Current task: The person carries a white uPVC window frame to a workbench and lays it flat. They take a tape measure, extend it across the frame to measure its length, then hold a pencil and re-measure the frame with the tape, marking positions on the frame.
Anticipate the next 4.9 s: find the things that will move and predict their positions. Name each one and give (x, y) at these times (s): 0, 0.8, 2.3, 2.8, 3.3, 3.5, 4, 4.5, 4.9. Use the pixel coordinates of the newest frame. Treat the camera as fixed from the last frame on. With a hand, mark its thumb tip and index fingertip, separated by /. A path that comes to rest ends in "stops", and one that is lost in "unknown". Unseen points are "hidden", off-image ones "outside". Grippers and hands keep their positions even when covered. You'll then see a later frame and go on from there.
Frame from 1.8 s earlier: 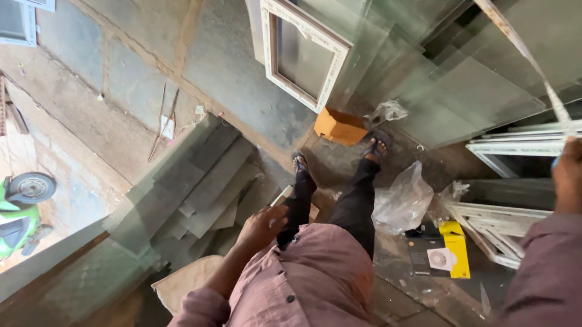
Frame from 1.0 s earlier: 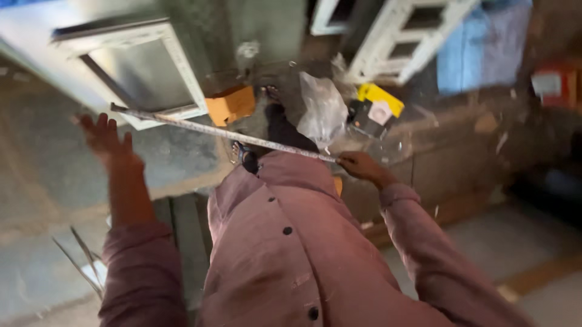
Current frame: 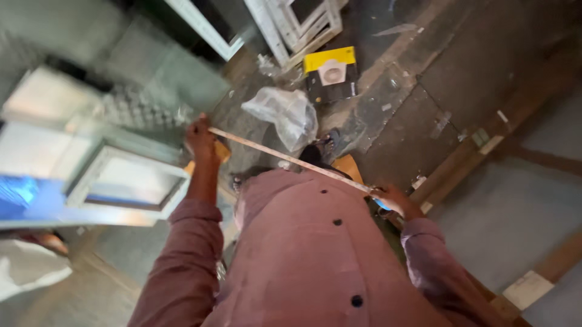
blue and cream tape measure: (383, 202) (537, 102) outside outside outside outside outside outside hidden
left hand: (203, 114)/(208, 125) (456, 98)/(452, 95) outside outside outside outside outside outside outside
right hand: (368, 191)/(367, 193) (474, 129)/(469, 125) outside outside outside outside outside outside outside

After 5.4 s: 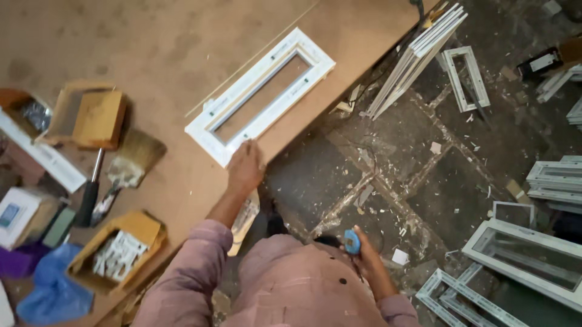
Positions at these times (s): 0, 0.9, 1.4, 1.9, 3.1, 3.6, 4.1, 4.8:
blue and cream tape measure: (352, 242) (350, 25) (347, 21) (362, 10) stops
narrow white uPVC window frame: (260, 97) (252, 110) (258, 98) stops
left hand: (261, 163)/(253, 143) (259, 134)/(252, 123) (302, 232)/(290, 233) (307, 225)/(306, 225) (329, 212)/(326, 220) (255, 156)/(245, 149) (269, 136)/(257, 119) (270, 131)/(265, 108)
right hand: (357, 228)/(348, 234) (341, 40)/(349, 29) (342, 34)/(345, 14) (293, 101)/(280, 85) (285, 108)/(279, 94) (348, 135)/(352, 134) (341, 283)/(340, 288) (369, 283)/(368, 288)

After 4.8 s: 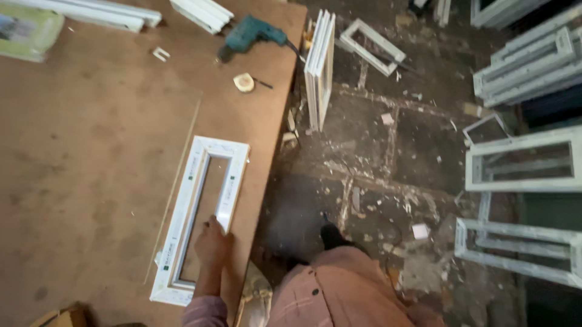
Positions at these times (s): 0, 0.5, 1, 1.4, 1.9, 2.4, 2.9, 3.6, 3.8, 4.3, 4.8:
left hand: (228, 233)/(212, 217) (230, 237)/(211, 221) (229, 236)/(209, 219) (226, 234)/(210, 220) (226, 235)/(211, 223) (226, 235)/(210, 221) (224, 238)/(207, 223) (254, 231)/(231, 218) (285, 230)/(269, 211) (297, 230)/(278, 223) (276, 228)/(265, 226)
right hand: (396, 303)/(398, 308) (396, 312)/(397, 316) (395, 310)/(397, 315) (401, 309)/(403, 314) (402, 303)/(404, 308) (404, 305)/(406, 311) (398, 288)/(400, 293) unknown

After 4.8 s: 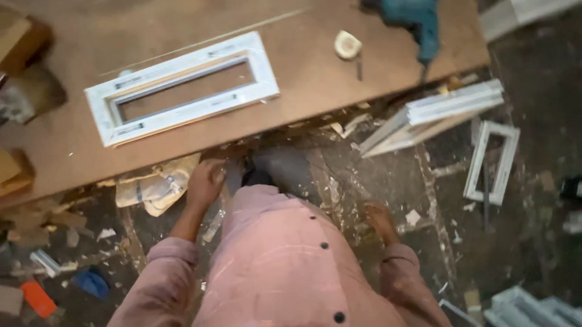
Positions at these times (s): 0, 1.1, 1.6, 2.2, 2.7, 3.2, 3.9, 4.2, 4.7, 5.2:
blue and cream tape measure: (346, 45) (346, 45) (346, 45) (346, 45) (346, 45) (342, 47) (336, 50) (333, 57) (335, 62) (339, 69)
narrow white uPVC window frame: (183, 89) (214, 111) (217, 114) (219, 117) (197, 109) (200, 100) stops
left hand: (223, 174)/(221, 163) (188, 105)/(176, 97) unknown
right hand: (358, 210)/(355, 199) (315, 168)/(319, 169) (300, 179)/(305, 177) (327, 149)/(329, 148) (368, 40)/(371, 40) (324, 50)/(331, 38) (330, 64)/(339, 37) (327, 70)/(336, 46) (328, 76)/(334, 53) (325, 175)/(331, 169)

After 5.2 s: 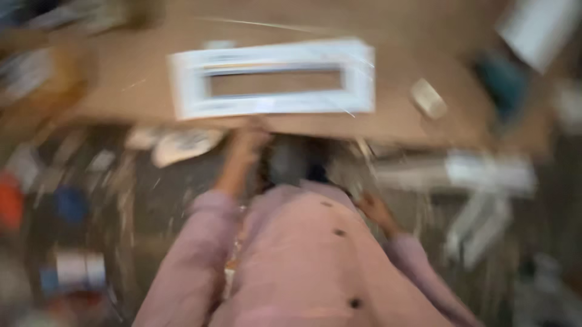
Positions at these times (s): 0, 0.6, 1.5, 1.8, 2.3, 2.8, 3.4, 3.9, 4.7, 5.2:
orange-handled glass cutter: hidden hidden (505, 167) (517, 177) (531, 201) outside (558, 209) (540, 208) (500, 215) (503, 211)
left hand: (253, 116)/(260, 118) (237, 103)/(248, 107) (295, 210)/(286, 202) (322, 210)/(316, 199) (427, 203)/(423, 195) (566, 215)/(581, 201) (521, 206)/(531, 198) (484, 201)/(492, 194) (434, 201)/(440, 195) (442, 200)/(445, 191)
right hand: (355, 197)/(360, 191) (366, 251)/(365, 249) (480, 163)/(483, 162) (489, 180)/(491, 177) (515, 217)/(509, 212) (513, 215)/(508, 211) (484, 213)/(477, 212) (476, 211)/(468, 210) (458, 218)/(449, 218) (454, 215)/(445, 218)

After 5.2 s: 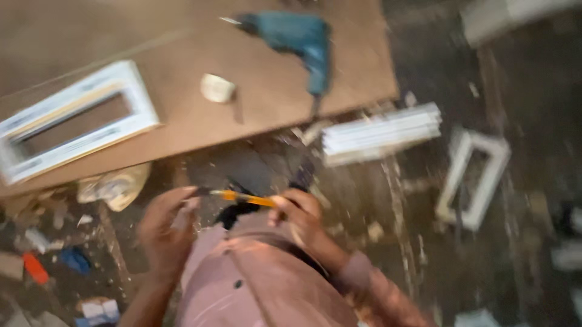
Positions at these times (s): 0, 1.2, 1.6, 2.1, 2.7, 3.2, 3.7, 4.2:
narrow white uPVC window frame: (73, 123) (73, 123) (73, 123) (73, 123) (73, 123) (73, 123) (73, 123) (109, 116)
orange-handled glass cutter: (238, 197) (156, 260) (126, 268) (93, 223) (89, 170) (45, 136) outside (63, 145)
left hand: (193, 201)/(189, 191) (136, 272)/(137, 262) (112, 283)/(110, 271) (78, 244)/(78, 238) (70, 200)/(70, 196) (22, 165)/(19, 159) outside (50, 164)/(21, 151)
right hand: (281, 200)/(276, 206) (113, 283)/(115, 276) (88, 291)/(89, 289) (53, 242)/(54, 243) (45, 180)/(46, 188) (27, 135)/(25, 145) (6, 136)/outside (60, 137)/(56, 144)

